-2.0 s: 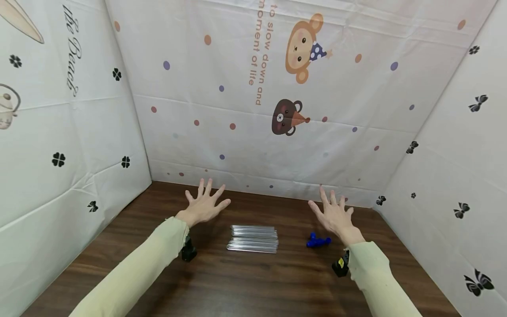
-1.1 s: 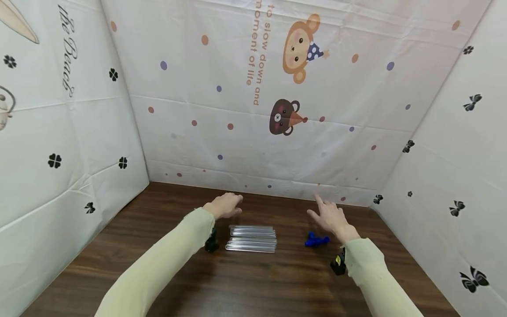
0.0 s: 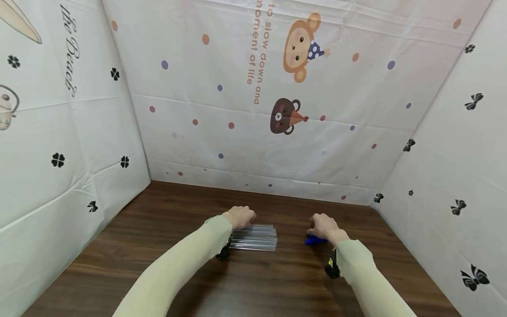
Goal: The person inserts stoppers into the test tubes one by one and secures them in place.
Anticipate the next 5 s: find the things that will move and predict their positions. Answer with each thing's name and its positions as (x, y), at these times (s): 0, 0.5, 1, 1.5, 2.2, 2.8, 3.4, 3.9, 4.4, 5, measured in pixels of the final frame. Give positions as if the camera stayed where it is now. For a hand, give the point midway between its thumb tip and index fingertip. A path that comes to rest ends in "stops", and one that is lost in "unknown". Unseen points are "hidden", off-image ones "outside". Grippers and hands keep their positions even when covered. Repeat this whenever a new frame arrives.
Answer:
clear test tube: (256, 226) (255, 225) (254, 224) (251, 211) (254, 210) stops
blue stopper: (311, 235) (309, 229) (306, 222) (303, 215) (298, 212) (294, 212) (289, 212) (285, 212) (282, 212) (278, 212)
left hand: (250, 228) (252, 229) (252, 224) (249, 214) stops
right hand: (312, 233) (312, 234) (308, 228) (305, 220) (299, 215) (296, 214) (291, 214) (287, 214) (284, 215) (279, 215)

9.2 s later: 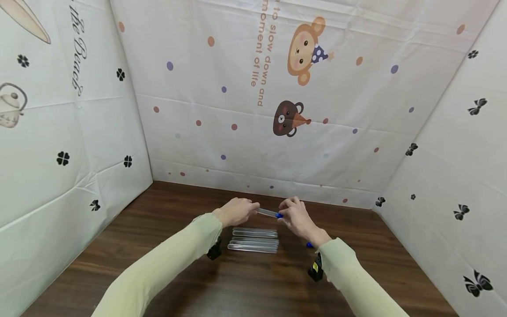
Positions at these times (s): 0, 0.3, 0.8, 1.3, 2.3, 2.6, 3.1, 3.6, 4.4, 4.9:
right hand: (280, 220) (279, 219) (279, 214) stops

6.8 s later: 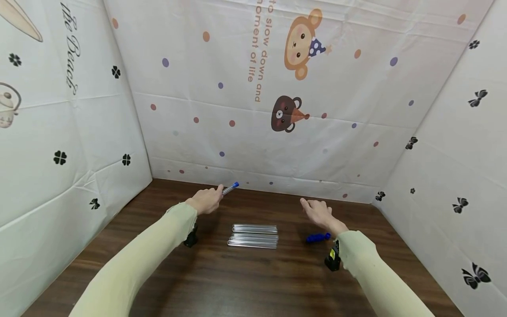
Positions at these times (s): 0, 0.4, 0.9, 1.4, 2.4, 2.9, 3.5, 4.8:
clear test tube: (223, 193) (211, 193) (201, 192) (194, 196) (188, 209) (188, 210) (188, 210) hidden
blue stopper: (235, 185) (221, 183) (209, 183) (201, 187) (195, 198) (195, 199) (194, 199) hidden
left hand: (221, 196) (208, 198) (199, 198) (191, 201) (187, 212) (187, 215) (188, 217) (213, 202)

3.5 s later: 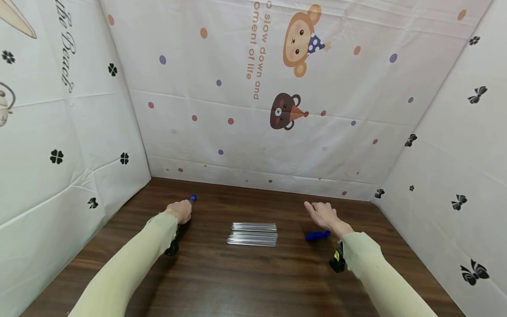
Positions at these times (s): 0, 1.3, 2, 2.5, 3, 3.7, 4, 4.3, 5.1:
clear test tube: (254, 225) (254, 225) (254, 225) (254, 225) (254, 225) (256, 224) (256, 224) (255, 222) (250, 209)
blue stopper: (309, 237) (309, 237) (309, 237) (309, 237) (309, 237) (308, 237) (308, 236) (307, 232) (302, 218)
left hand: (187, 216) (212, 201) (242, 215) (248, 221) (251, 227) (252, 228) (253, 227) (253, 226) (245, 213)
right hand: (310, 205) (314, 207) (314, 210) (315, 210) (315, 227) (311, 241) (311, 241) (309, 236) (304, 223)

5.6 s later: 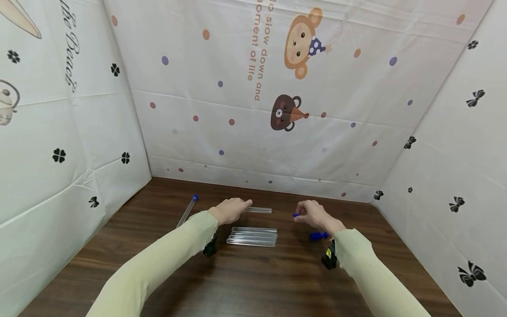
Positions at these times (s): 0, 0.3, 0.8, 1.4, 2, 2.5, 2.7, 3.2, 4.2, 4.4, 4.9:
blue stopper: (296, 215) (292, 214) (284, 213) (280, 213) (279, 214) (277, 211) stops
left hand: (246, 212) (247, 212) (248, 213) (252, 215) (252, 216) (249, 214) (248, 213) (248, 213) (249, 214) (250, 214) (258, 211)
right hand: (298, 220) (293, 219) (286, 219) (281, 218) (280, 219) (278, 216) (280, 212) (281, 213) (280, 211) (279, 211) (283, 210)

